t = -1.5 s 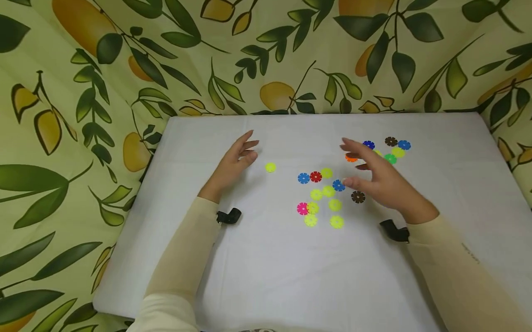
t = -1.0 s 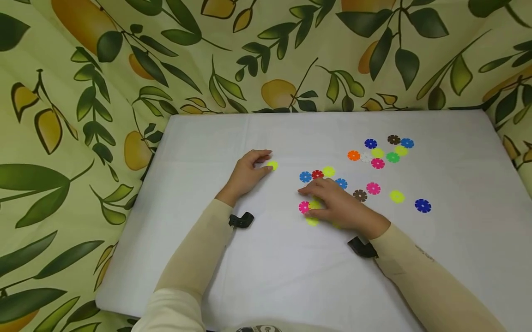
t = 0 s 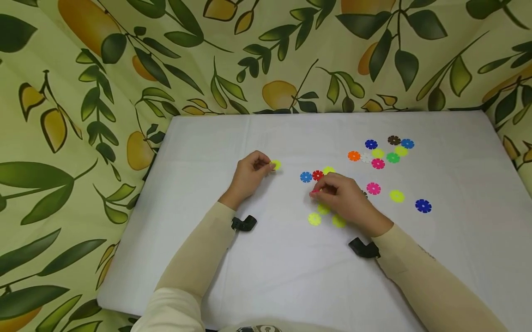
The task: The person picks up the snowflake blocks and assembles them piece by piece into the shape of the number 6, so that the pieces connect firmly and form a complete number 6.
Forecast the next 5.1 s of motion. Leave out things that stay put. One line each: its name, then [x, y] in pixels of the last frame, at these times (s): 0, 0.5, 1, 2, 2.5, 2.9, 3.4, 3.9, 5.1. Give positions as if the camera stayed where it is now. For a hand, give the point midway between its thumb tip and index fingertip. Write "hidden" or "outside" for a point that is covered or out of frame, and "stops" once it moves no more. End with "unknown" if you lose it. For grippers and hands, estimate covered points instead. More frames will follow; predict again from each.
yellow snowflake block: [276, 165] [293, 170] [305, 181] [306, 189] [293, 168] [285, 166] [287, 169] [295, 177] [297, 189]
pink snowflake block: [314, 193] [321, 177] [320, 182] [315, 190] [301, 166] [293, 161] [295, 164] [304, 176] [306, 191]
light blue snowflake block: [306, 176] [306, 176] [306, 176] [306, 176] [306, 176] [306, 176] [308, 178] [317, 175] [315, 190]
left hand: [274, 165] [295, 173] [307, 186] [309, 193] [295, 172] [288, 169] [290, 172] [298, 181] [301, 190]
right hand: [317, 196] [329, 181] [327, 183] [323, 192] [325, 171] [309, 175] [313, 180] [325, 179] [323, 196]

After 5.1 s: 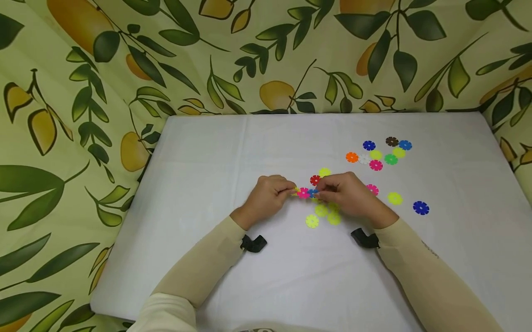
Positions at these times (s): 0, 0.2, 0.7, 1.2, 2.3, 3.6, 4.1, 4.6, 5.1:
yellow snowflake block: [295, 191] [294, 186] [283, 182] hidden [280, 180] hidden hidden [294, 198] [289, 193]
pink snowflake block: [303, 193] [302, 186] [292, 180] [288, 176] [292, 184] hidden [294, 192] [296, 191] [290, 186]
light blue snowflake block: [313, 192] [311, 185] [301, 176] [295, 172] [300, 181] [302, 180] [300, 183] [298, 180] [290, 175]
yellow snowflake block: [325, 172] [325, 172] [325, 172] [324, 177] [314, 177] [313, 180] [310, 183] [309, 180] [297, 173]
left hand: [299, 192] [299, 188] [300, 182] [296, 180] [297, 177] [303, 185] [303, 187] [301, 185] [292, 176]
right hand: [321, 198] [319, 191] [330, 170] [330, 177] [319, 183] [320, 183] [317, 188] [315, 183] [327, 171]

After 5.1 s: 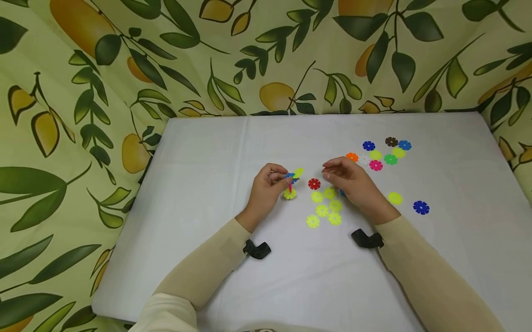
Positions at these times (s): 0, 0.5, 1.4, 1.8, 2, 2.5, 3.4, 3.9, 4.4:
yellow snowflake block: [289, 194] [297, 193] [294, 200] [290, 205] [288, 210] [290, 219] [305, 209] [309, 198] [310, 199]
pink snowflake block: [290, 186] [294, 187] hidden hidden hidden [292, 211] [300, 199] [301, 195] [303, 196]
light blue snowflake block: [290, 175] [289, 178] [292, 184] [292, 187] [293, 190] [297, 197] [295, 190] [294, 186] [295, 191]
yellow snowflake block: [298, 173] [294, 172] [302, 181] [303, 186] [304, 190] [307, 198] [296, 182] stops
red snowflake block: [314, 184] [314, 184] [313, 176] [313, 184] [314, 188] [316, 197] [299, 173] [289, 171] [291, 173]
left hand: [293, 176] [297, 176] [306, 186] [307, 189] [309, 193] [311, 203] [304, 185] [301, 183] [299, 179]
right hand: [327, 172] [318, 185] [322, 179] [323, 186] [324, 191] [324, 200] [334, 176] [347, 192] [351, 190]

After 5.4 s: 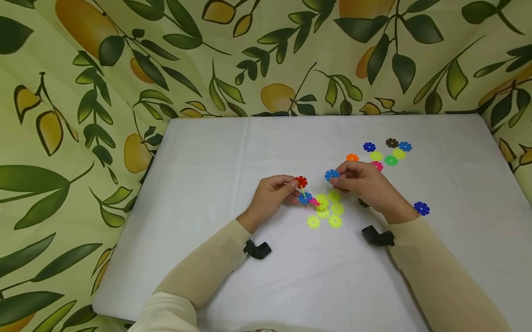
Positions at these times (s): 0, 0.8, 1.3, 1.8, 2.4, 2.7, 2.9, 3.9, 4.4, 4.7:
yellow snowflake block: [322, 206] hidden hidden [314, 201] [314, 195] [315, 202] [316, 211] [316, 242] [315, 225] [325, 193]
pink snowflake block: [313, 202] [314, 206] [312, 209] [304, 198] [305, 195] [306, 201] [307, 208] [310, 236] [307, 219] [316, 196]
light blue snowflake block: [305, 198] [306, 202] [305, 204] [295, 196] [296, 194] [297, 198] [299, 204] [302, 227] [300, 213] [305, 197]
yellow snowflake block: [303, 191] [307, 197] [306, 201] [290, 187] [292, 188] [295, 194] [297, 198] [301, 220] [298, 206] [299, 193]
red snowflake block: [301, 182] [307, 189] [307, 192] [288, 179] [287, 178] [290, 183] [294, 186] [303, 205] [296, 191] [293, 186]
light blue snowflake block: [332, 175] [317, 183] [316, 189] [290, 169] [291, 172] [297, 177] [303, 182] [312, 205] [304, 189] [290, 178]
yellow snowflake block: [322, 198] hidden hidden hidden [325, 196] [325, 180] [320, 177] [320, 200] [311, 184] [288, 170]
left hand: [303, 186] [306, 193] [310, 197] [286, 173] [297, 175] [303, 182] [308, 187] [317, 210] [308, 193] [296, 178]
right hand: [337, 181] [326, 187] [326, 191] [323, 189] [330, 198] [331, 183] [328, 181] [327, 201] [324, 188] [337, 183]

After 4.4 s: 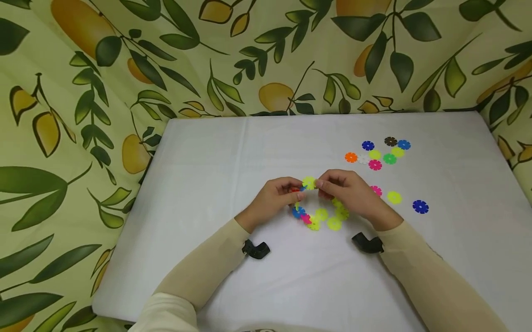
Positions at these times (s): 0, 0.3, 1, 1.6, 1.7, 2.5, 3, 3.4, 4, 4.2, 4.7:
yellow snowflake block: [313, 224] [323, 192] [320, 184] [323, 183] [325, 185] hidden hidden hidden hidden hidden [323, 181]
pink snowflake block: [306, 219] [314, 195] [311, 186] [316, 188] [317, 190] hidden hidden hidden hidden hidden [318, 186]
light blue snowflake block: [298, 212] [304, 196] [302, 188] [308, 192] stops
yellow snowflake block: [297, 205] [297, 192] [294, 186] [302, 191] [302, 192] [307, 196] [308, 197] [308, 197] [306, 197] [306, 196] [303, 194]
red snowflake block: [295, 190] [292, 186] [288, 181] [294, 187] [294, 188] [299, 193] [300, 194] [299, 193] [298, 193] stops
light blue snowflake block: [303, 188] [288, 177] [284, 174] [292, 180] [293, 181] hidden hidden hidden hidden hidden hidden
yellow snowflake block: [309, 184] [286, 169] [282, 165] [290, 171] [292, 173] [304, 184] [305, 184] [306, 186] [305, 186] [299, 180] hidden
yellow snowflake block: [338, 202] [338, 202] [337, 199] [342, 191] [340, 186] [316, 181] [316, 179] [315, 183] [313, 183] [308, 175] [286, 171]
left hand: [307, 193] [294, 178] [290, 173] [294, 177] [296, 178] [304, 188] [305, 190] [307, 191] [306, 190] [301, 183] [290, 170]
right hand: [323, 187] [335, 182] [341, 201] [345, 187] [345, 183] [323, 184] [324, 183] [323, 187] [320, 189] [320, 182] [353, 178]

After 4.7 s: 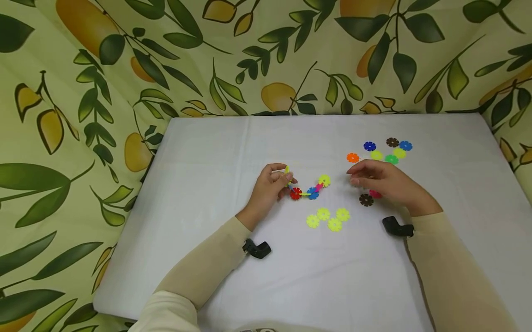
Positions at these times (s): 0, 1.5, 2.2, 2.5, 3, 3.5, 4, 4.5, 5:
yellow snowflake block: [324, 181] [327, 197] [324, 201] [324, 200] [324, 201] [324, 202] [323, 203] [323, 189] [320, 182]
pink snowflake block: [319, 186] [318, 200] [314, 203] [313, 202] [313, 202] [314, 203] [313, 203] [314, 193] [315, 189]
light blue snowflake block: [313, 193] [309, 203] [306, 201] [306, 200] [305, 202] [305, 202] [304, 201] [305, 195] [309, 195]
yellow snowflake block: hidden [286, 177] [292, 186] [292, 186] [292, 187] [292, 187] [291, 184] [283, 177] [280, 187]
yellow snowflake block: [288, 171] [293, 172] [302, 183] [302, 184] [303, 184] [303, 185] [301, 184] [286, 171] hidden
pink snowflake block: [375, 194] [333, 176] [315, 180] [315, 181] [315, 180] [315, 183] [311, 180] [288, 164] [281, 168]
left hand: [291, 170] [297, 175] [306, 186] [306, 187] [307, 187] [308, 188] [308, 186] [290, 169] [289, 171]
right hand: [354, 178] [342, 178] [325, 185] [325, 186] [325, 185] [324, 188] [319, 188] [353, 168] [365, 187]

